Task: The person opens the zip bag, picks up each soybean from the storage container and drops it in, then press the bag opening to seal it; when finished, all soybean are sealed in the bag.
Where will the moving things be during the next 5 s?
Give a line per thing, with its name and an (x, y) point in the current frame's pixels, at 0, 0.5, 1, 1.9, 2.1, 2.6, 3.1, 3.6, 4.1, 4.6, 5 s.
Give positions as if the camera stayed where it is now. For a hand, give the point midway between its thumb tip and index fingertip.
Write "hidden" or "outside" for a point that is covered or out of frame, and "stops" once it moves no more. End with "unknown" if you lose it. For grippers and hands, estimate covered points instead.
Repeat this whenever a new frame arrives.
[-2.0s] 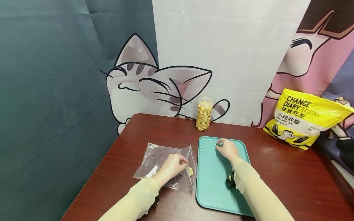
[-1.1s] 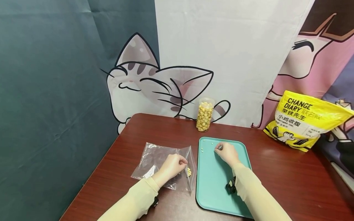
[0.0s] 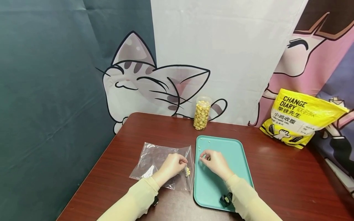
small yellow soybean: (200, 158) (193, 164) (192, 164) hidden hidden hidden hidden hidden hidden hidden hidden
small yellow soybean: (199, 150) (199, 150) (199, 150) (199, 150) (199, 150) (199, 150) (199, 150) (199, 151) (200, 152) (197, 155) (192, 160)
right hand: (200, 159) (193, 166) (192, 166) (204, 158) (204, 156) (202, 153) (201, 153) (199, 152) (201, 153) (197, 157) (192, 162)

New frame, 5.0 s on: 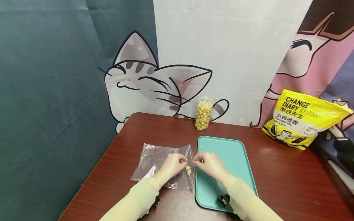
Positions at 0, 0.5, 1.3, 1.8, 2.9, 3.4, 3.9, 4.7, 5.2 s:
small yellow soybean: (201, 147) (201, 147) (201, 147) (201, 147) (200, 150) (203, 165) (202, 173) (200, 178) (202, 178)
right hand: (194, 163) (193, 163) (204, 158) (203, 152) (200, 151) (202, 166) (203, 174) (200, 179) (203, 178)

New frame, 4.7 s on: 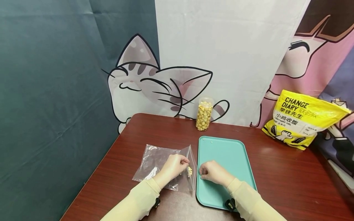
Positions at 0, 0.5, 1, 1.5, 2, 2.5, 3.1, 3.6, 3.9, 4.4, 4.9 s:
small yellow soybean: (201, 176) (203, 176) (197, 170) (195, 167) hidden hidden hidden hidden hidden hidden hidden
right hand: (201, 177) (203, 177) (197, 172) (195, 169) (203, 163) (211, 157) (212, 151) (212, 146) stops

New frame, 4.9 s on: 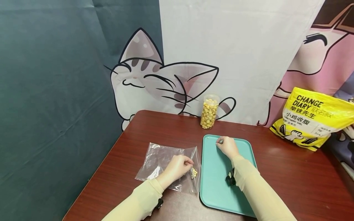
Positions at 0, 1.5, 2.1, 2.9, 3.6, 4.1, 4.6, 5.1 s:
small yellow soybean: (217, 144) (216, 148) (207, 157) (199, 164) hidden hidden hidden hidden
right hand: (217, 145) (217, 148) (206, 159) (199, 166) (210, 156) (212, 151) (212, 147) (209, 142)

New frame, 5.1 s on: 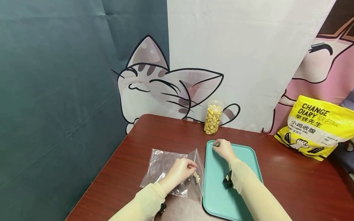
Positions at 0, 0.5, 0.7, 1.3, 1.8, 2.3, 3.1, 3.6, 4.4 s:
clear plastic zip bag: (173, 174) (172, 173) (172, 172) (171, 172) (171, 172) (170, 173) (169, 173) (176, 168) (187, 168)
small yellow soybean: hidden (211, 144) (211, 144) (210, 145) (212, 151) (202, 164) (204, 169) hidden hidden
left hand: (194, 169) (193, 169) (194, 168) (193, 168) (193, 168) (194, 169) (191, 162) (190, 166) (191, 157)
right hand: (213, 147) (211, 145) (211, 145) (210, 146) (211, 152) (203, 166) (204, 172) (209, 162) (207, 168)

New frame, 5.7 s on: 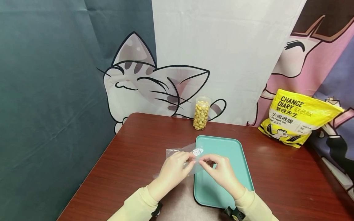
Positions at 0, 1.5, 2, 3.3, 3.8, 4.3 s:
clear plastic zip bag: (181, 162) (185, 164) (188, 166) (191, 174) (192, 173) (194, 171)
left hand: (195, 162) (195, 164) (194, 165) (190, 173) (185, 174) (180, 174)
right hand: (199, 163) (200, 165) (200, 167) (209, 168) (211, 168) (213, 165)

